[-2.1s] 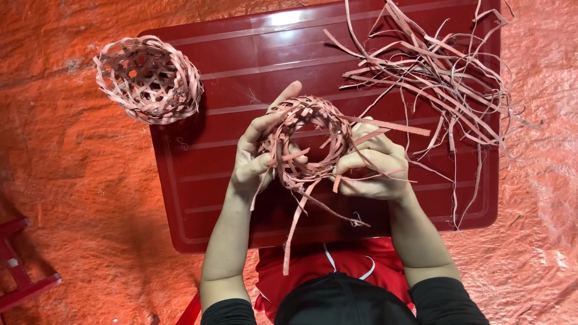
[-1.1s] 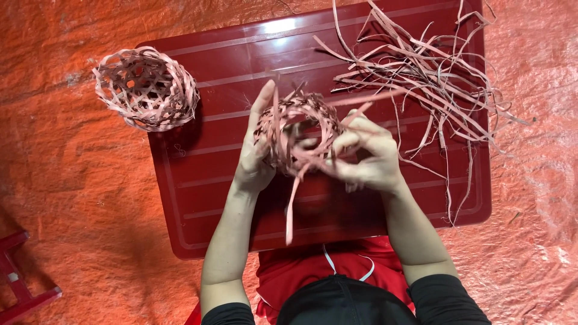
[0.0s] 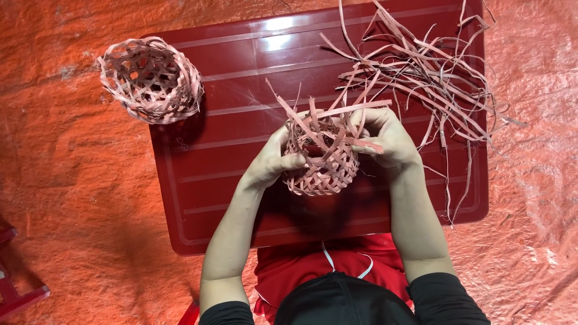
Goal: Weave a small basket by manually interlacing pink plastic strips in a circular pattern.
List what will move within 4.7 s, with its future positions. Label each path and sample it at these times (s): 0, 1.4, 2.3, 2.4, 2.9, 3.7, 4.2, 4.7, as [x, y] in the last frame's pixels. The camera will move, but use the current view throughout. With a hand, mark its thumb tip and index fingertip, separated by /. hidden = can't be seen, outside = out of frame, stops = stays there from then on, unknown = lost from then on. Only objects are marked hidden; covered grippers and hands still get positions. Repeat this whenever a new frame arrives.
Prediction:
small pink woven basket with loose strip ends: [321, 155] [312, 147] [316, 131] [315, 130] [313, 126] [324, 112] [319, 113] [310, 113]
left hand: [306, 160]/[312, 114] [287, 152]/[290, 111] [323, 150]/[294, 92] [328, 149]/[292, 94] [324, 144]/[287, 89] [318, 126]/[320, 107] [317, 124]/[320, 116] [314, 122]/[312, 118]
right hand: [348, 151]/[350, 139] [346, 148]/[346, 132] [332, 141]/[336, 136] [333, 139]/[336, 135] [334, 132]/[336, 128] [339, 118]/[348, 115] [332, 120]/[340, 116] [326, 118]/[335, 116]

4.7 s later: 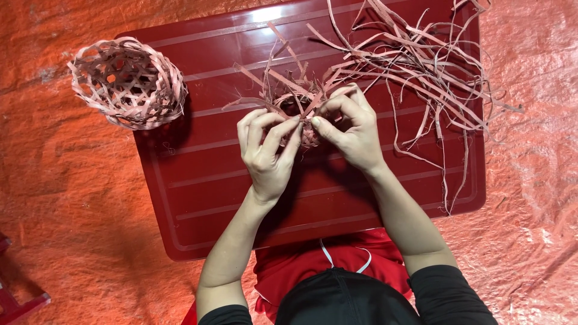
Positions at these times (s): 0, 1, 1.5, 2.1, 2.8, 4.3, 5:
small pink woven basket with loose strip ends: [296, 113] [296, 111] [296, 112] [306, 106] [308, 107] [296, 105] [287, 110]
left hand: [300, 122]/[298, 119] [302, 128]/[304, 122] [296, 127]/[296, 125] [295, 130]/[298, 127] [293, 133]/[299, 130] [293, 131]/[295, 128] [295, 131]/[290, 131]
right hand: [314, 117]/[323, 115] [314, 125]/[320, 118] [309, 130]/[313, 120] [333, 123]/[342, 104] [330, 128]/[346, 96] [316, 130]/[317, 134] [319, 120]/[305, 115]

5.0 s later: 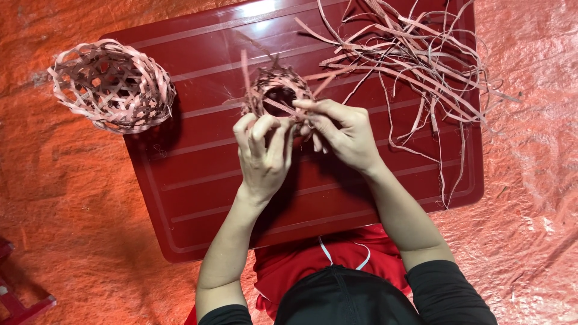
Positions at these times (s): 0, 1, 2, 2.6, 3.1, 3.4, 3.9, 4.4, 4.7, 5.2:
small pink woven basket with loose strip ends: [280, 102] [272, 104] [273, 105] [280, 103] [278, 101] [283, 102] [281, 101] [283, 109] [291, 115] [286, 113]
left hand: [290, 124]/[285, 124] [283, 118]/[278, 119] [280, 121]/[287, 113] [284, 121]/[295, 111] [285, 122]/[283, 117] [288, 123]/[286, 116] [284, 124]/[285, 121] [282, 127]/[278, 122] [281, 123]/[278, 120] [289, 126]/[286, 123]
right hand: [314, 112]/[299, 107] [292, 117]/[292, 109] [293, 118]/[293, 118] [299, 117]/[301, 118] [297, 121]/[304, 119] [302, 117]/[304, 118] [297, 120]/[305, 118] [308, 117]/[309, 105] [313, 107]/[311, 100] [305, 119]/[308, 114]

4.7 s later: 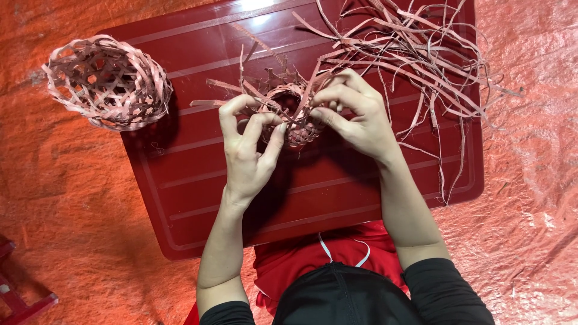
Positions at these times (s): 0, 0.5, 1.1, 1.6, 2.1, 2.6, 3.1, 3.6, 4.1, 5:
small pink woven basket with loose strip ends: [291, 114] [286, 112] [286, 112] [286, 105] [283, 104] [281, 104] [278, 100] [276, 102] [275, 106] [281, 94]
left hand: [280, 123]/[277, 120] [289, 126]/[286, 123] [287, 123]/[282, 120] [293, 126]/[289, 126] [287, 123]/[284, 124] [288, 122]/[284, 124] [282, 126]/[288, 123] [284, 130]/[294, 121] [284, 146]/[295, 123] [290, 135]/[301, 118]
right hand: [313, 106]/[311, 98] [305, 118]/[308, 113] [304, 115]/[305, 109] [296, 122]/[289, 110] [306, 121]/[299, 127] [298, 124]/[295, 121] [300, 125]/[297, 118] [294, 133]/[296, 122] [290, 139]/[285, 129] [302, 127]/[299, 122]

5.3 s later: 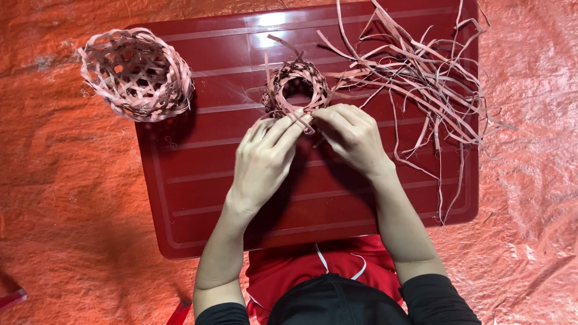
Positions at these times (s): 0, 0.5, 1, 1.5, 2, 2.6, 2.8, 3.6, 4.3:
small pink woven basket with loose strip ends: [297, 91] [295, 91] [293, 88] [292, 90] [292, 90] [289, 90] stops
left hand: [292, 138]/[307, 121] [213, 99]/[208, 79] [292, 121]/[265, 76] [296, 117]/[264, 82] [297, 116]/[263, 83] [293, 132]/[277, 127] [284, 124]/[287, 117] [284, 123]/[282, 116] [278, 122]/[280, 124]
right hand: [319, 122]/[313, 115] [336, 106]/[342, 87] [319, 105]/[323, 77] [308, 116]/[318, 77] [302, 114]/[317, 76] [305, 115]/[327, 82] [303, 120]/[327, 83] [297, 121]/[323, 83] [297, 118]/[318, 83]

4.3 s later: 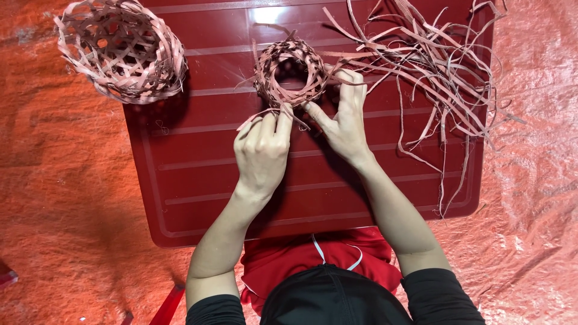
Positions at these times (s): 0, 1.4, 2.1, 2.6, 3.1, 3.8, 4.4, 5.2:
small pink woven basket with loose strip ends: [290, 74] [287, 74] [292, 79] [287, 79] [301, 98] [309, 104] [311, 107] [316, 111]
left hand: [282, 109]/[284, 110] [277, 106]/[285, 91] [290, 122]/[242, 101] [302, 108]/[248, 71] [294, 114]/[268, 68] [286, 105]/[276, 67] [303, 110]/[282, 71] [299, 122]/[290, 80]
right hand: [302, 105]/[326, 67] [299, 108]/[328, 75] [325, 107]/[330, 69] [317, 103]/[327, 68] [322, 106]/[332, 91] [325, 116]/[342, 49] [333, 122]/[342, 47] [326, 121]/[345, 51]

